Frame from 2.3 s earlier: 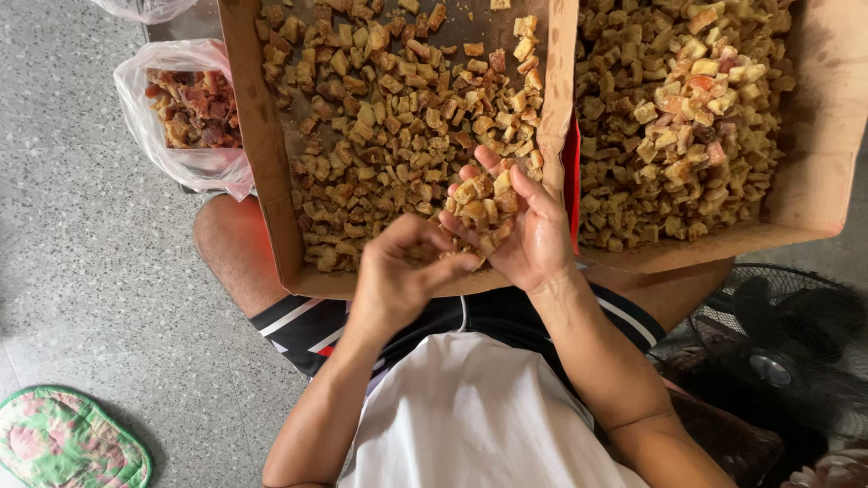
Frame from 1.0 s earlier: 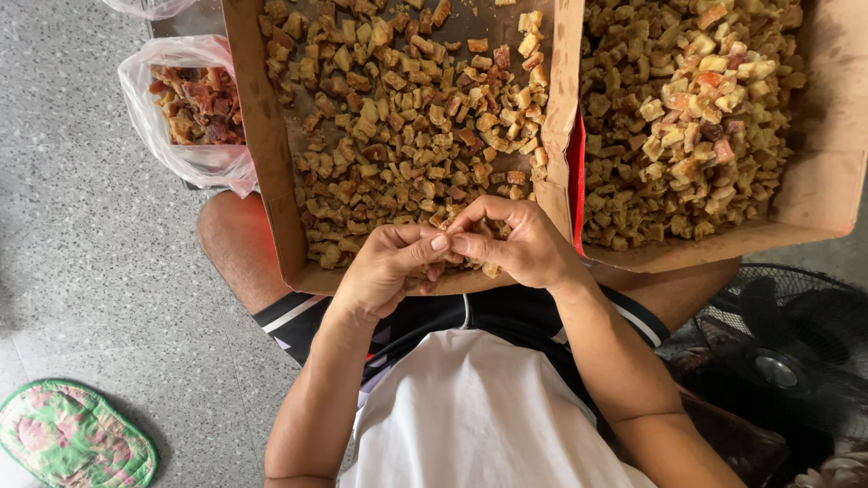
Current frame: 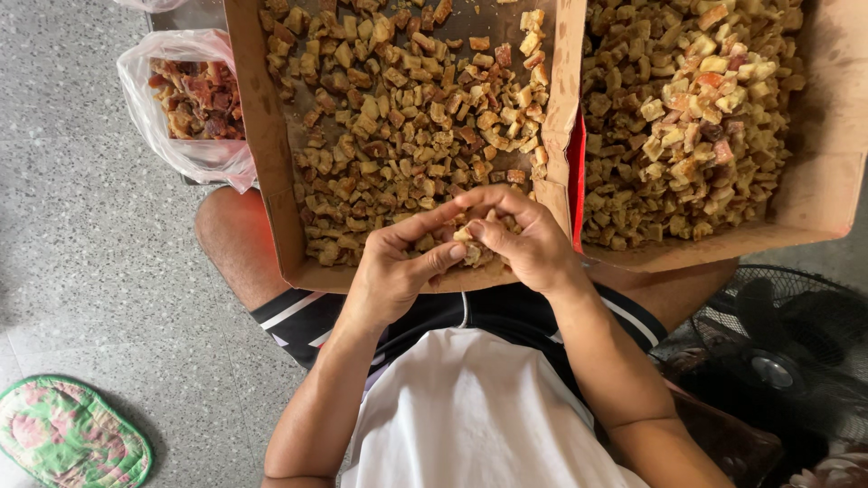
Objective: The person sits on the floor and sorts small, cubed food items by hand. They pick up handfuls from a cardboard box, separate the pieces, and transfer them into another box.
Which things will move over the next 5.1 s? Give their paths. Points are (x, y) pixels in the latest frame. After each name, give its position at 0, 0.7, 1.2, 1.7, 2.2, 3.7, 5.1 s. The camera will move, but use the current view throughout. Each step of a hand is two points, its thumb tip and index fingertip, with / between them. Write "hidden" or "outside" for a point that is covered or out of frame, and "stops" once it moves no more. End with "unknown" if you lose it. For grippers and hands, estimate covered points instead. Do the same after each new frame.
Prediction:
handful of golden food cubes: (471, 241) (458, 241) (486, 245) (479, 229) (479, 219) (476, 225) (464, 243)
left hand: (460, 251)/(461, 212) (449, 252)/(446, 239) (404, 210)/(413, 206) (392, 203)/(400, 196) (377, 197)/(394, 179) (468, 232)/(468, 210) (489, 250)/(491, 231)
right hand: (477, 229)/(464, 207) (459, 242)/(454, 217) (497, 210)/(464, 201) (510, 187)/(462, 174) (527, 171)/(478, 161) (530, 182)/(469, 172) (485, 182)/(464, 191)

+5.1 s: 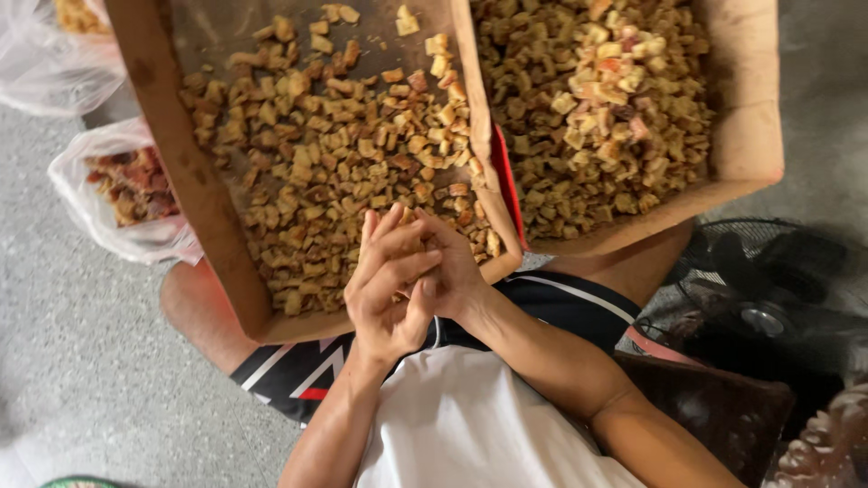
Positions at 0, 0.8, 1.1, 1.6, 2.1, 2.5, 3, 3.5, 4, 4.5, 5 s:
handful of golden food cubes: hidden hidden hidden hidden (350, 226) (415, 217) (420, 226) (422, 247) (421, 226) (421, 232) (401, 253)
left hand: (429, 276)/(431, 256) (382, 306)/(339, 238) (375, 260)/(322, 220) (352, 263)/(319, 240) (327, 230)/(323, 215) (287, 232)/(327, 210) (298, 234)/(343, 216) (307, 236)/(351, 211) (309, 227)/(348, 211) (308, 239)/(350, 211) (317, 246)/(351, 240)
right hand: (426, 207)/(403, 221) (449, 281)/(450, 198) (393, 292)/(403, 205) (402, 301)/(404, 209) (345, 234)/(340, 195) (447, 162)/(403, 169) (455, 170)/(398, 174) (436, 194)/(413, 205) (460, 168)/(405, 170) (468, 166)/(395, 179) (456, 182)/(406, 179)

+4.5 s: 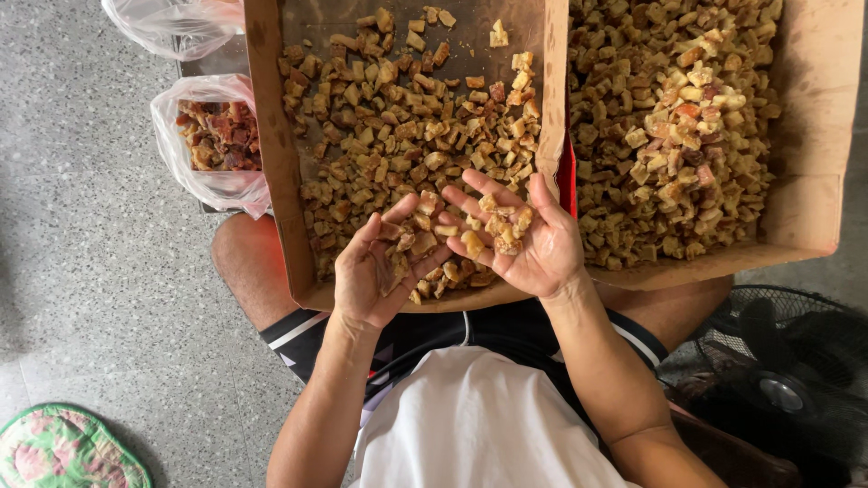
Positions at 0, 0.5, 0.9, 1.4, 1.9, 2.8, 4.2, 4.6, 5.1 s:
handful of golden food cubes: (481, 228) (457, 245) (424, 254) (437, 248) (442, 248) (448, 260) (721, 162) hidden hidden
left hand: (373, 215)/(415, 197) (377, 224)/(412, 224) (384, 223)/(425, 208) (392, 219)/(433, 200) (399, 220)/(424, 207) (440, 267)/(443, 241) (705, 165)/(709, 122) (414, 252)/(395, 211) (384, 177)/(373, 160)
right hand: (539, 174)/(469, 173) (524, 186)/(476, 176) (449, 254)/(441, 208) (454, 243)/(453, 231) (473, 266)/(463, 248) (473, 264)/(469, 238) (705, 196)/(746, 163) (473, 292)/(480, 232) (417, 210)/(401, 164)

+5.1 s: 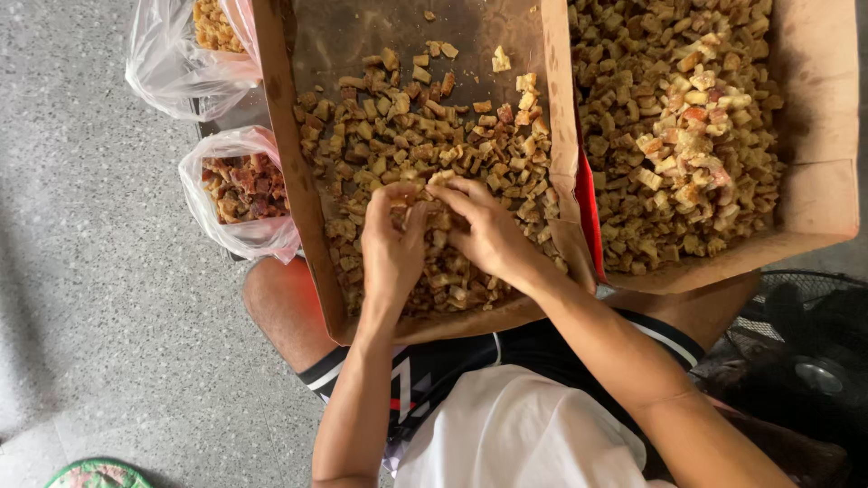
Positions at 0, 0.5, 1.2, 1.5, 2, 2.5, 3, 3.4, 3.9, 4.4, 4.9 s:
handful of golden food cubes: (426, 214) (402, 233) (494, 240) (488, 243) (473, 243) (459, 254) (482, 250) (485, 252) (475, 259) (468, 259) (493, 252)
left hand: (420, 202)/(409, 187) (398, 244)/(386, 199) (401, 239)/(426, 222) (393, 232)/(428, 223) (410, 234)/(415, 220) (430, 244)/(425, 238) (441, 250)/(441, 245) (501, 250)/(486, 223) (466, 260)/(463, 235) (438, 242)/(444, 232) (398, 241)/(420, 238)
right hand: (449, 231)/(433, 189) (412, 248)/(404, 213) (529, 204)/(491, 197) (525, 201)/(483, 199) (491, 205)/(448, 205) (482, 215)/(439, 222) (508, 205)/(459, 212) (510, 217)/(457, 220) (496, 235)/(469, 250) (482, 244)/(463, 236) (534, 226)/(480, 206)

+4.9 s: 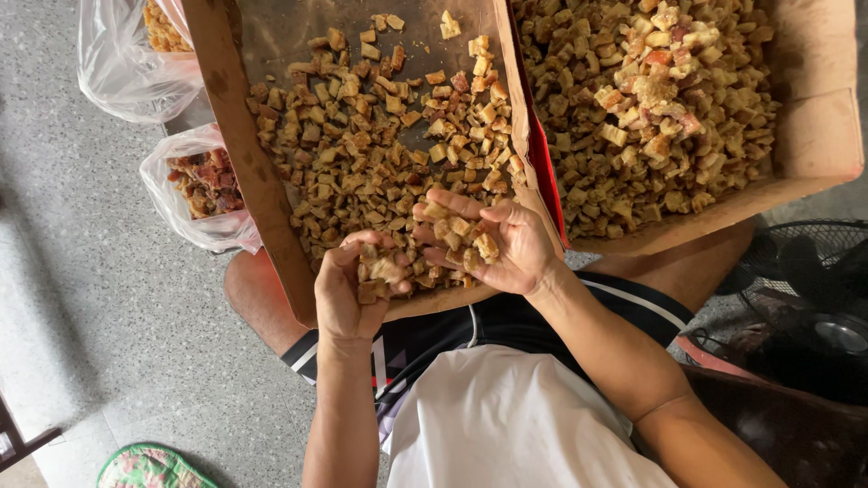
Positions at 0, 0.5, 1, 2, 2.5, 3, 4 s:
handful of golden food cubes: (450, 241) (444, 232) (442, 250) (639, 61) hidden hidden hidden
handful of golden food cubes: hidden hidden hidden hidden hidden (377, 231) (460, 225)
left hand: (349, 241)/(374, 234) (462, 269)/(455, 237) (385, 237)/(417, 243) (405, 215)/(408, 196) (408, 265)/(357, 223) (357, 227)/(354, 208) (352, 229)/(386, 212)
right hand: (488, 210)/(431, 194) (492, 186)/(426, 196) (493, 187)/(434, 201) (689, 16)/(663, 17) (462, 293)/(469, 201) (375, 254)/(370, 208) (494, 175)/(452, 174)

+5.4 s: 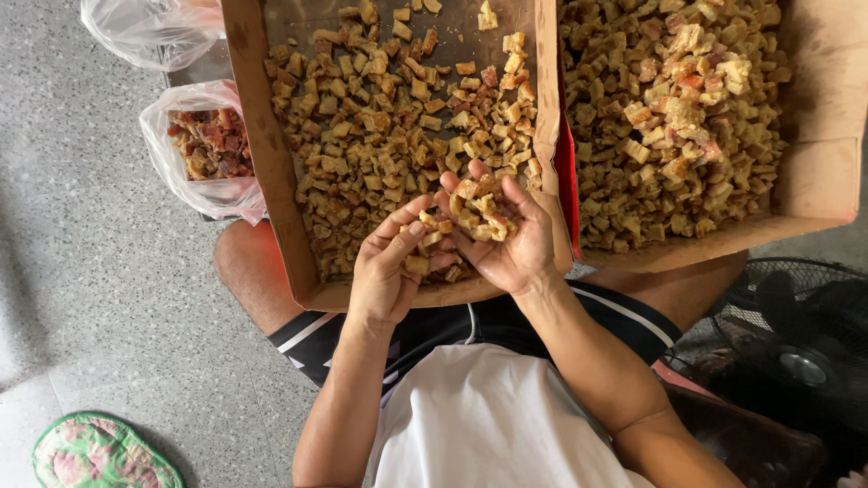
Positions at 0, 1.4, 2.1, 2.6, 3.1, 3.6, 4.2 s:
handful of golden food cubes: (472, 214) (455, 256) (455, 254) (446, 241) (463, 250) (472, 242) hidden
left hand: (414, 225)/(426, 202) (443, 270)/(447, 260) (449, 270)/(446, 241) (438, 245)/(439, 230) (435, 249)/(449, 232) (501, 273)/(497, 231) (434, 185)/(386, 133)
right hand: (511, 179)/(476, 165) (471, 227)/(453, 242) (462, 268)/(460, 235) (453, 239)/(449, 225) (480, 222)/(462, 227) (488, 200)/(469, 208) (601, 91)/(607, 70)

